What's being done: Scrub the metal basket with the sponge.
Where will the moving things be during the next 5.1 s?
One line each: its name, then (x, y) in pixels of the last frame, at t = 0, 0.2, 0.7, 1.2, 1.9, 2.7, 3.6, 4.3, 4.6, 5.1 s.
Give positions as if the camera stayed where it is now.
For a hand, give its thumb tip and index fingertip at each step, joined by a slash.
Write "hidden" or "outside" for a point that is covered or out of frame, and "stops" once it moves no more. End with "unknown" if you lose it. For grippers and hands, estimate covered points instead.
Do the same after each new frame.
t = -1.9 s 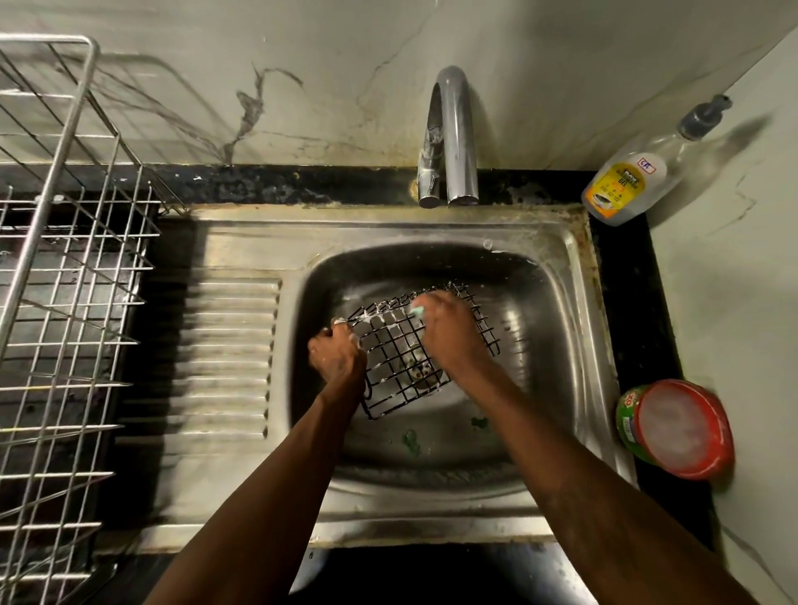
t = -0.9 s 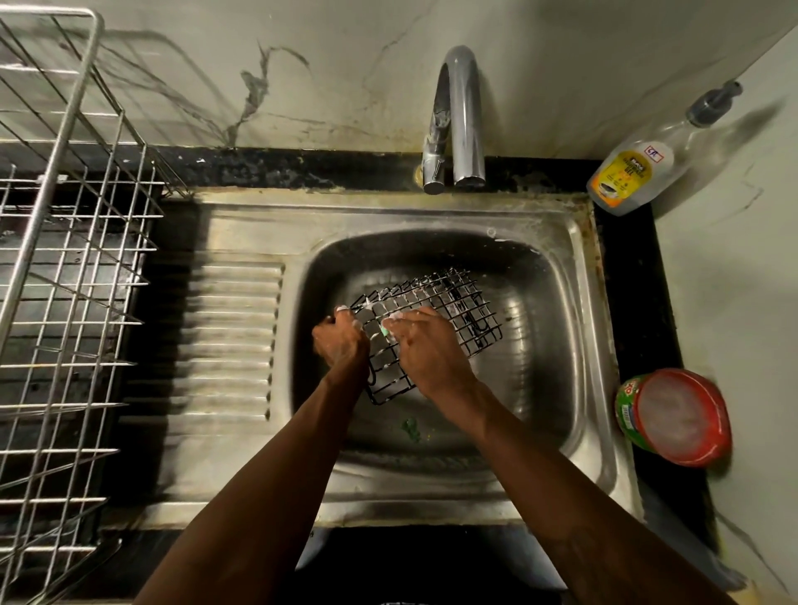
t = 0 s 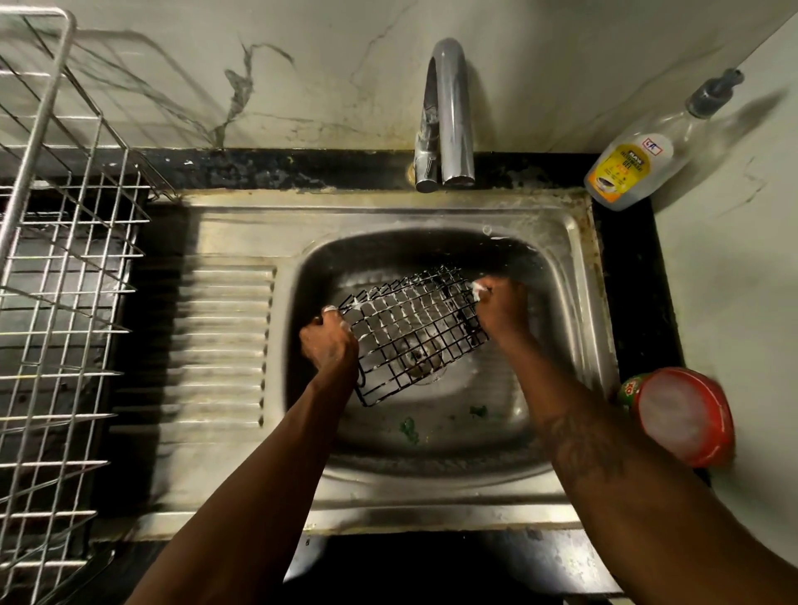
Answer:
small soapy green sponge: (479, 292) (419, 319) (489, 307) (459, 310) (399, 362) (385, 366) (425, 361) (449, 343) (474, 327) (469, 334)
right hand: (484, 304)/(477, 287) (432, 325)/(418, 312) (493, 320)/(493, 304) (464, 319)/(462, 302) (429, 361)/(417, 350) (401, 372)/(389, 361) (434, 368)/(429, 353) (465, 346)/(460, 334) (478, 337)/(473, 326) (484, 340)/(476, 326)

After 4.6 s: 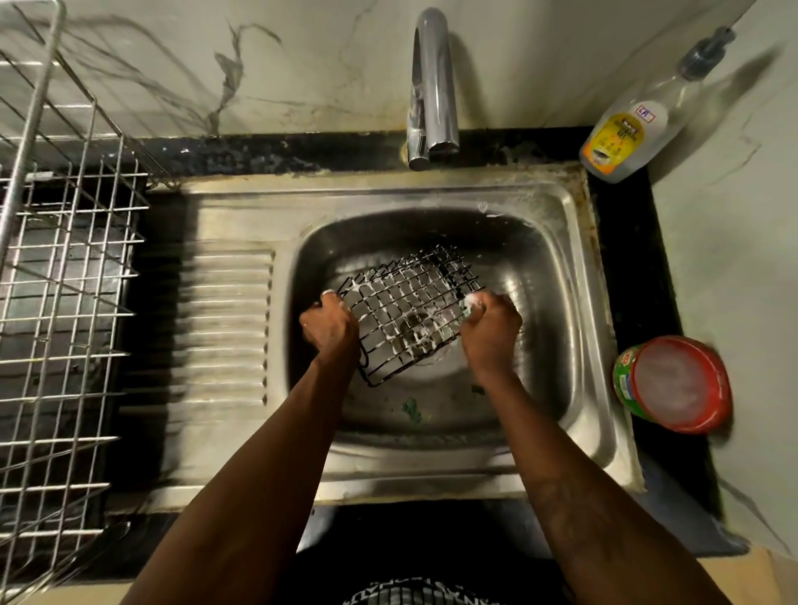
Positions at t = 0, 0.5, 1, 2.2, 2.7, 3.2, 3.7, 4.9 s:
small soapy green sponge: (471, 304) (467, 312) (484, 281) (373, 302) (379, 330) (406, 336) (439, 306) (412, 270)
left hand: (331, 293)/(341, 308) (330, 294)/(340, 307) (329, 293)/(341, 305) (326, 290)/(334, 302) (330, 288)/(335, 298) (323, 287)/(328, 291) (333, 282)/(337, 293) (337, 278)/(330, 288)
right hand: (476, 314)/(471, 304) (482, 318)/(474, 304) (485, 293)/(484, 280) (385, 297)/(371, 288) (396, 328)/(378, 314) (431, 335)/(413, 326) (454, 309)/(444, 302) (413, 276)/(405, 266)

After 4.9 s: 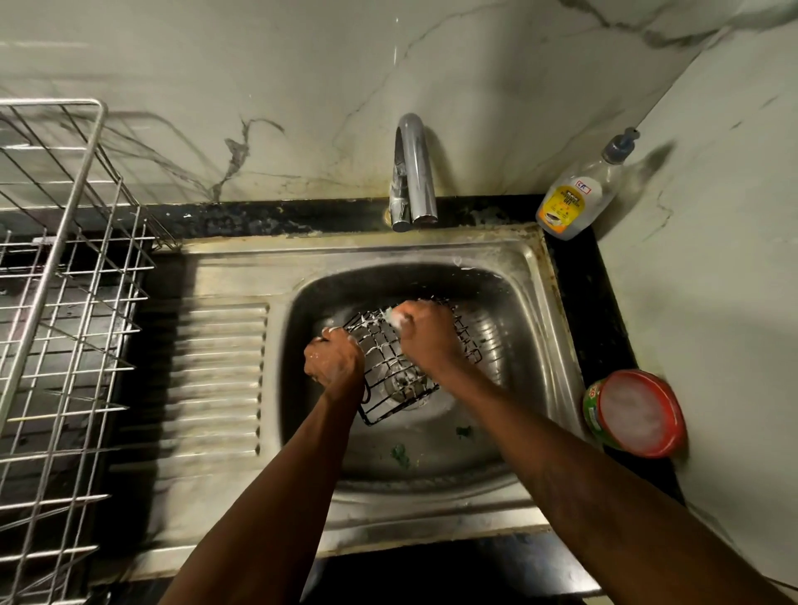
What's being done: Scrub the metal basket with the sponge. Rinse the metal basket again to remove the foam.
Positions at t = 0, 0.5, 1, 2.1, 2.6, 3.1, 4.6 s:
black wire basket: (409, 358) (405, 353) (402, 347) (425, 350) stops
small soapy green sponge: (398, 318) (422, 314) (457, 301) (497, 321) (504, 326) (622, 374) (639, 414)
chrome faucet lever handle: (398, 190) (398, 190) hidden hidden hidden hidden (382, 227)
right hand: (399, 324)/(391, 315) (433, 319)/(425, 314) (469, 305)/(467, 308) (516, 321)/(503, 329) (517, 335)/(516, 338) (641, 379)/(640, 376) (434, 311)/(425, 312)

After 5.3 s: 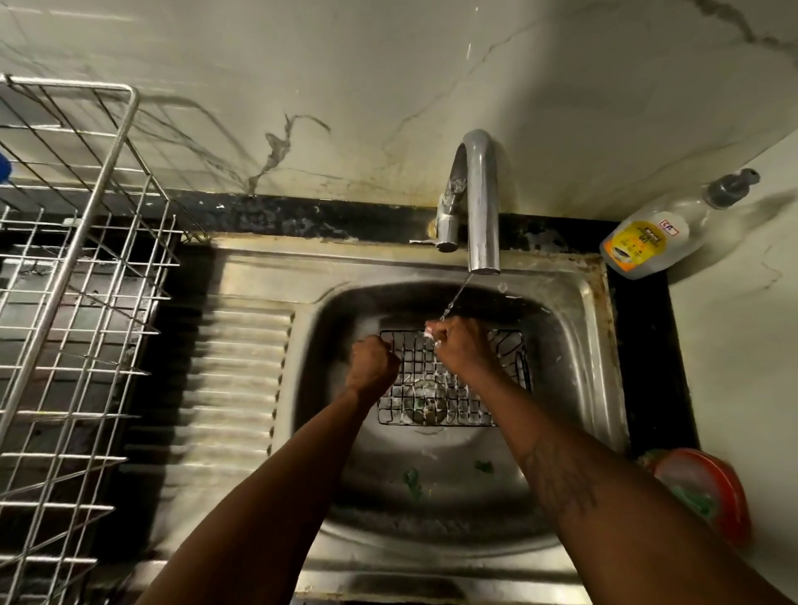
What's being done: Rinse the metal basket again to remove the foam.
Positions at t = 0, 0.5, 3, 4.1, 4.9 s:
black wire basket: (449, 378) (444, 380) (464, 395) (441, 378) (421, 380)
left hand: (386, 351)/(391, 365) (380, 344)/(377, 347) (405, 351)/(404, 355) (376, 334)/(375, 341) (384, 337)/(388, 336)
right hand: (438, 337)/(431, 331) (451, 341)/(434, 329) (435, 346)/(432, 346) (402, 331)/(398, 333) (429, 330)/(423, 330)

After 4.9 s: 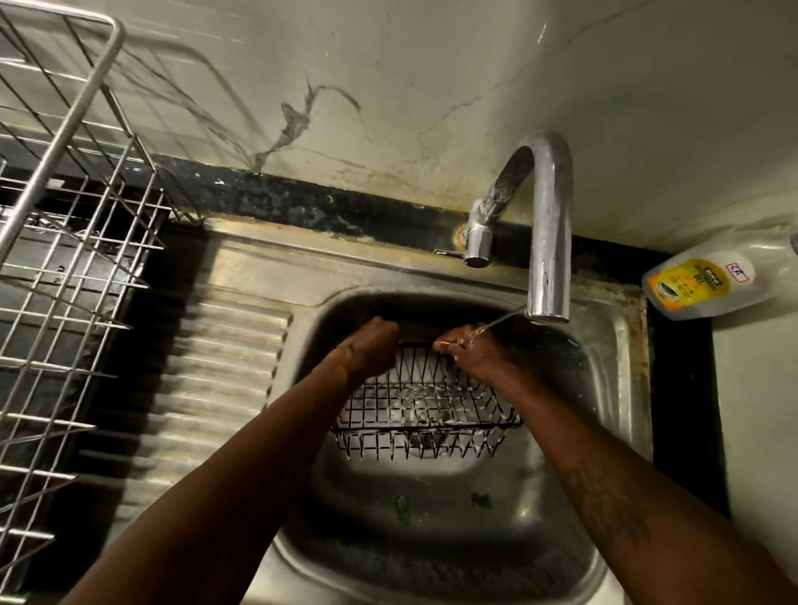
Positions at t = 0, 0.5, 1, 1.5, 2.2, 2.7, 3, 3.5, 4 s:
black wire basket: (424, 399) (421, 419) (412, 414) (423, 415) (422, 429) (412, 443) (427, 441) (460, 438) (469, 434)
left hand: (388, 348)/(392, 346) (421, 358)/(428, 355) (420, 348)/(422, 346) (421, 356)/(424, 353) (409, 363)/(401, 369) (423, 358)/(417, 354) (424, 354)/(417, 357) (411, 355)/(411, 357) (408, 354)/(404, 356)
right hand: (438, 345)/(431, 343) (446, 349)/(441, 340) (441, 343)/(439, 338) (440, 340)/(433, 353) (446, 334)/(454, 338) (434, 353)/(427, 357) (446, 352)/(427, 339) (432, 344)/(421, 349) (468, 346)/(456, 343)

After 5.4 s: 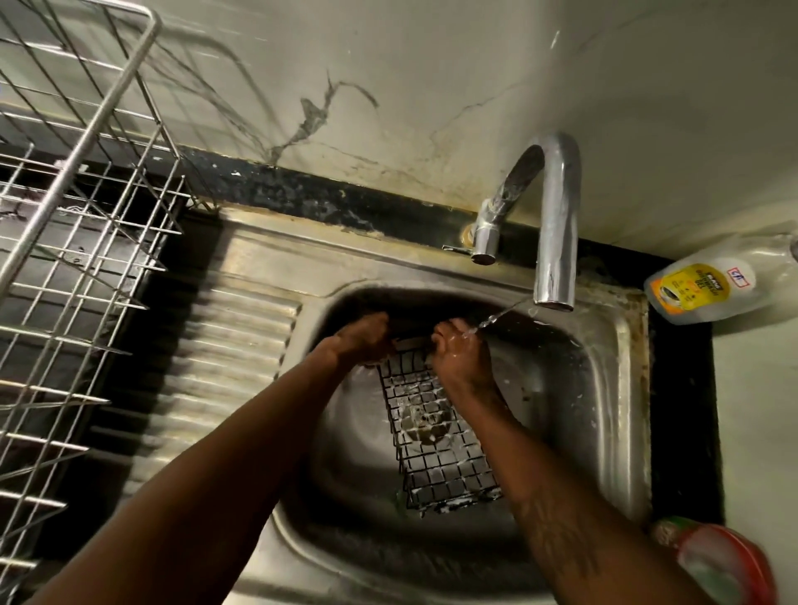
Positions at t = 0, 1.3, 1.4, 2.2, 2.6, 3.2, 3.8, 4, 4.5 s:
black wire basket: (443, 424) (441, 434) (448, 432) (484, 433) (474, 431) (461, 423) (465, 428) (462, 425) (461, 421)
left hand: (390, 347)/(383, 351) (406, 354)/(408, 360) (404, 350)/(403, 353) (429, 356)/(426, 355) (441, 343)/(422, 345) (438, 340)/(432, 340) (429, 353)/(420, 353) (411, 353)/(406, 352) (423, 346)/(423, 339)
right hand: (446, 339)/(443, 334) (474, 367)/(475, 358) (477, 354)/(476, 348) (496, 357)/(499, 348) (484, 351)/(485, 339) (449, 358)/(448, 350) (445, 353)/(444, 346) (447, 347)/(437, 336) (442, 341)/(434, 338)

